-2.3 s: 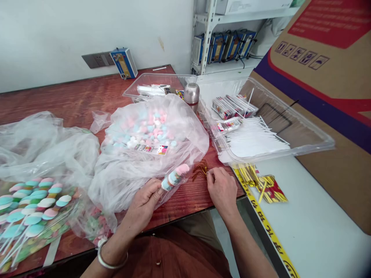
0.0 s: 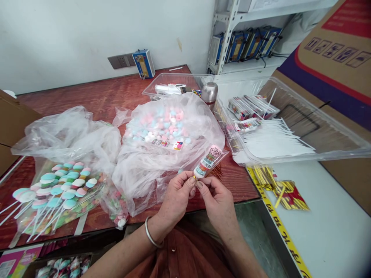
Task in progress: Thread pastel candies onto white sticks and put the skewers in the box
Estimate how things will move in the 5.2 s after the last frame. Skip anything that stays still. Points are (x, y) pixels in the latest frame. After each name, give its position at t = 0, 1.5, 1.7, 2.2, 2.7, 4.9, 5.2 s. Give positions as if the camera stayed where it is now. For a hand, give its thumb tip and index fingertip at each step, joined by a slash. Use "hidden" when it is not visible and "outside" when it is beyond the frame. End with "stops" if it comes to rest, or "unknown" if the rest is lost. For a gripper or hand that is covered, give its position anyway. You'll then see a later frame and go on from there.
wrapped pastel candy skewer: (208, 162) (201, 158) (201, 157) (206, 170) (198, 182) hidden hidden
left hand: (197, 176)/(200, 179) (193, 173)/(194, 169) (194, 172)/(195, 169) (191, 177)/(194, 177) (188, 196)/(198, 195) unknown
right hand: (198, 182)/(196, 184) (194, 181)/(197, 176) (194, 181)/(191, 175) (194, 180)/(194, 183) (206, 183)/(205, 190) (177, 148)/(179, 142) (176, 144)/(177, 146)

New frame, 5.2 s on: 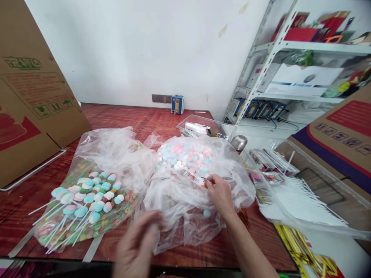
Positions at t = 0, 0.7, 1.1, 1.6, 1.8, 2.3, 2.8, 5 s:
clear printed candy wrapper: (196, 178) (200, 182) (212, 173) (205, 192) (197, 207) (177, 213) outside (171, 207)
right hand: (207, 180)/(207, 182) (212, 180)/(213, 191) (215, 174)/(211, 177) (218, 194)/(220, 204) (213, 202)/(220, 225) (195, 228)/(189, 212) (95, 215)/(91, 215) (235, 248)/(228, 257)

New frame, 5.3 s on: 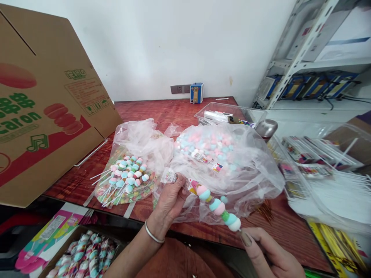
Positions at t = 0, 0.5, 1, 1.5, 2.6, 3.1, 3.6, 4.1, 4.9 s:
clear printed candy wrapper: (181, 181) (194, 178) (201, 182) (203, 182) (208, 182) (208, 174) (210, 172) (211, 173) (216, 177)
pastel candy skewer: (220, 199) (215, 202) (212, 202) (213, 200) (216, 197) (217, 197) (220, 193) (219, 194) (216, 177)
left hand: (184, 175)/(181, 180) (199, 173)/(201, 175) (207, 172)/(207, 177) (202, 171)/(209, 174) (204, 175)/(214, 182) (210, 174)/(215, 180) (212, 175)/(219, 178) (213, 175)/(219, 176) (233, 195)/(234, 196)

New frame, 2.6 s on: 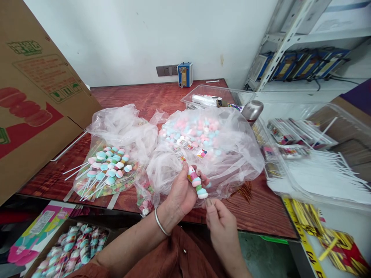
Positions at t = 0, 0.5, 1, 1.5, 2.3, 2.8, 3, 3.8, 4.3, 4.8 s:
clear printed candy wrapper: (189, 168) (188, 160) (190, 159) (191, 160) (197, 163) (208, 169) (207, 169) (187, 168) (197, 169) (229, 188)
pastel candy skewer: (197, 182) (197, 183) (200, 179) (199, 180) (197, 163) (208, 169) (207, 169) (187, 168) (197, 169) (229, 188)
left hand: (186, 162)/(195, 168) (191, 161)/(196, 166) (192, 162)/(200, 164) (193, 161)/(199, 162) (212, 180)/(214, 180) (214, 189)/(215, 190) (212, 186)/(213, 188) (194, 185)/(193, 184) (191, 182)/(191, 185) (207, 193)/(211, 193)
right hand: (208, 201)/(203, 211) (205, 205)/(202, 208) (210, 196)/(207, 207) (208, 196)/(201, 206) (212, 185)/(206, 182) (213, 193)/(212, 203) (213, 192)/(207, 196) (233, 207)/(233, 203) (223, 210)/(221, 216) (216, 199)/(212, 205)

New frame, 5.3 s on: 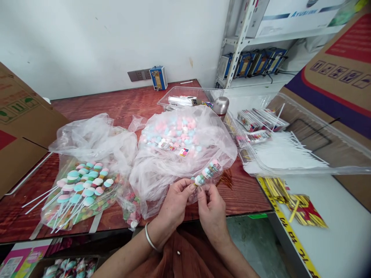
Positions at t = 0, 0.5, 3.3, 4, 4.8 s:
clear printed candy wrapper: (208, 173) (214, 181) hidden hidden hidden
pastel candy skewer: (208, 173) (214, 181) hidden hidden hidden
clear printed candy wrapper: (173, 148) (173, 148) (164, 146) (168, 150) (157, 166)
left hand: (197, 185)/(197, 188) (195, 187)/(200, 187) (130, 211)/(141, 210) (179, 153)/(179, 155) (161, 159)/(165, 163)
right hand: (200, 189)/(198, 194) (200, 191)/(199, 194) (183, 151)/(185, 152) (188, 156)/(191, 161) (188, 173)/(185, 165)

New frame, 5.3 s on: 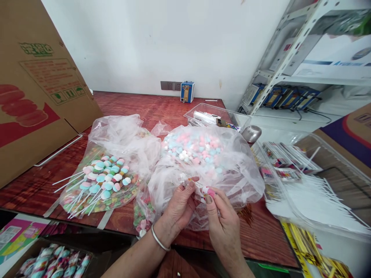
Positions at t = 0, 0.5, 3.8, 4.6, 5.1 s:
clear printed candy wrapper: (198, 188) (89, 225) (197, 179) (216, 192) (214, 185)
pastel candy skewer: hidden hidden hidden (218, 198) (214, 185)
left hand: (194, 182)/(194, 182) (55, 217)/(81, 219) (203, 171)/(201, 173) (218, 180)/(221, 182) (230, 198)/(228, 199)
right hand: (208, 199)/(201, 193) (138, 185)/(135, 183) unknown

